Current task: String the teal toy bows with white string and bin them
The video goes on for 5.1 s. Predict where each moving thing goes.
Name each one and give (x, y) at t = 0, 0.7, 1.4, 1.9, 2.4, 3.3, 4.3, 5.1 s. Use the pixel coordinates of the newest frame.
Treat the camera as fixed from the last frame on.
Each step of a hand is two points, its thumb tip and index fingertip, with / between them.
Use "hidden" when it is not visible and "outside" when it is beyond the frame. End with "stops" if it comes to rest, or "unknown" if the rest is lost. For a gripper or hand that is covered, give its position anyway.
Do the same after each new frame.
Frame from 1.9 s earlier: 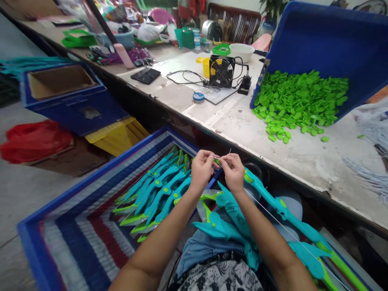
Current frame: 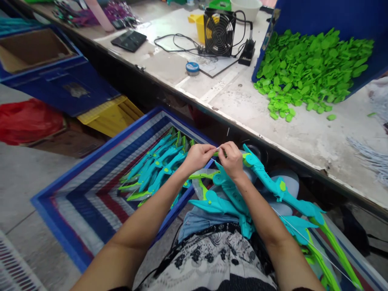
teal and green toy bow: (281, 188) (278, 185) (133, 168) (172, 181) (189, 178) stops
teal and green toy bow: (250, 209) (250, 209) (250, 209) (250, 209) (265, 183) (271, 182) (267, 181) (267, 179)
white bow string: (285, 222) (254, 166) (134, 138) (161, 201) hidden hidden hidden hidden
small green plastic cap: hidden hidden hidden hidden hidden (286, 152) (269, 183) (271, 180)
left hand: (217, 150)/(219, 154) (227, 132)/(229, 123) (134, 173)/(133, 159) (179, 183)/(176, 183) (166, 165)/(168, 157) (269, 190)/(267, 183) (265, 169)/(265, 167) (272, 183)/(270, 178)
right hand: (219, 147)/(216, 150) (280, 192)/(276, 174) (236, 145)/(225, 121) (253, 217)/(250, 198) (261, 200)/(265, 179) (291, 148)/(289, 152) (265, 187)/(267, 177) (263, 185)/(268, 168)

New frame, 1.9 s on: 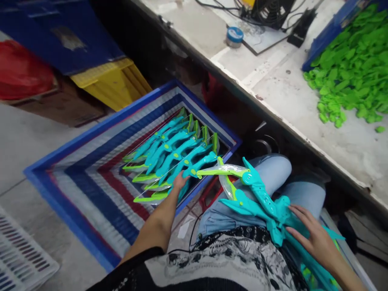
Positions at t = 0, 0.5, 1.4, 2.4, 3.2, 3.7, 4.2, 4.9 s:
teal and green toy bow: (192, 171) (221, 176) stops
teal and green toy bow: (282, 208) (295, 189) (306, 190) (297, 187) (298, 185) (309, 189) stops
teal and green toy bow: (276, 230) (276, 230) (276, 230) (276, 230) (276, 230) (276, 230) (275, 227) (296, 217)
small green plastic cap: hidden hidden (335, 164) (302, 190) (308, 189) (313, 189) stops
small green plastic cap: hidden hidden hidden hidden hidden hidden (336, 159) (323, 199)
left hand: (196, 174)/(191, 172) (192, 156)/(192, 145) (308, 201)/(302, 192) (301, 176)/(297, 172) (307, 191)/(303, 185) (305, 199)/(301, 194) (286, 228)/(275, 215) (298, 207)/(288, 206)
right hand: (288, 225)/(285, 205) (292, 207)/(297, 185) (345, 161)/(339, 164) (297, 194)/(300, 183) (292, 190)/(298, 173) (335, 130)/(327, 128) (339, 152)/(333, 154) (322, 202)/(319, 190)

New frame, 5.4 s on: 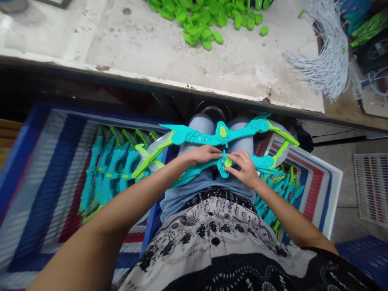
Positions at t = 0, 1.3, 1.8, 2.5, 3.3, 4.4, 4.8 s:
teal and green toy bow: (224, 164) (225, 167) (226, 169) (225, 169) (218, 180) (224, 171) (224, 170)
small green plastic cap: (228, 162) (228, 171) (227, 173) (226, 174) (219, 185) hidden hidden
left hand: (223, 156)/(224, 157) (229, 166)/(224, 167) (230, 170)/(223, 169) (232, 169)/(227, 169) (226, 179)/(221, 179) (220, 180)/(224, 157) (222, 169)/(224, 155)
right hand: (225, 169)/(223, 156) (223, 173)/(228, 159) (224, 176)/(235, 157) (223, 175)/(228, 156) (216, 189)/(221, 169) (212, 29)/(212, 35) (235, 80)/(238, 77)

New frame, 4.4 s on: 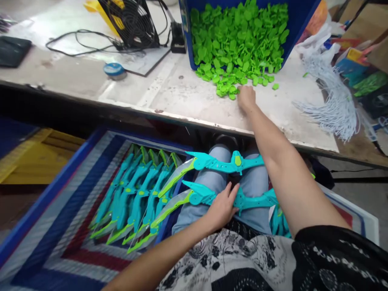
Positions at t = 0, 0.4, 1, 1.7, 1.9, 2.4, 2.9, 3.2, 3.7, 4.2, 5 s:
small green plastic cap: hidden (259, 123) (238, 200) (238, 200) (235, 206) stops
small green plastic cap: hidden hidden hidden hidden hidden hidden hidden (246, 87) (264, 118) (252, 142) (241, 170)
left hand: (235, 209)/(239, 186) (238, 198)/(239, 183) (238, 194)/(241, 188) (240, 202)/(240, 192) (238, 207)/(236, 198) (239, 198)/(237, 190) (234, 171)/(237, 157) (237, 170)/(238, 155) (243, 159)/(239, 161) (243, 162)/(239, 163) (244, 168)/(238, 163)
right hand: (236, 86)/(235, 88) (253, 120)/(254, 118) (235, 205)/(237, 196) (235, 206)/(236, 181) (232, 213)/(232, 185) (237, 123)/(232, 123) (231, 87)/(230, 89) (249, 87)/(244, 86) (262, 121)/(260, 116) (251, 146)/(248, 137) (239, 174)/(240, 160)

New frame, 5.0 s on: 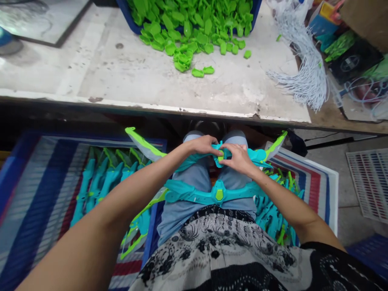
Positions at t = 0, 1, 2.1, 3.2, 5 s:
teal and green toy bow: (221, 154) (220, 155) (214, 153) (213, 150) (213, 150)
white bow string: hidden hidden (307, 114) (292, 130) (213, 152)
white bow string: hidden hidden hidden (302, 137) (279, 128)
left hand: (223, 154)/(218, 149) (223, 160)/(217, 154) (210, 161)/(222, 155) (287, 165)/(287, 167) unknown
right hand: (219, 161)/(219, 146) (217, 164)/(220, 149) (290, 88)/(294, 91) (292, 160)/(286, 161) (287, 152)/(281, 151)

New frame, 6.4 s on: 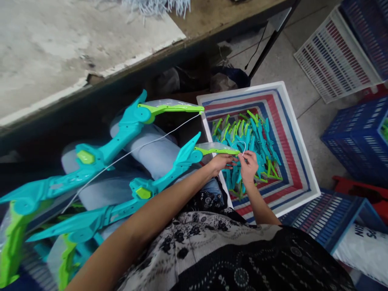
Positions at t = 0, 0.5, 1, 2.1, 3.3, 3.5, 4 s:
teal and green toy bow: (142, 193) (141, 192) (138, 193) (134, 195) (18, 288) outside outside
white bow string: (244, 147) (239, 150) (238, 154) (148, 216) outside outside outside
small green plastic cap: (143, 193) (144, 193) (144, 193) (159, 181) hidden hidden hidden
left hand: (236, 158)/(238, 158) (239, 155)/(238, 157) (236, 155)/(235, 158) outside outside outside outside
right hand: (239, 155)/(238, 156) (237, 155)/(235, 154) (234, 157)/(237, 150) (232, 157)/(232, 145) (104, 218)/(111, 207) (104, 218)/(111, 207) (103, 219)/(114, 206)

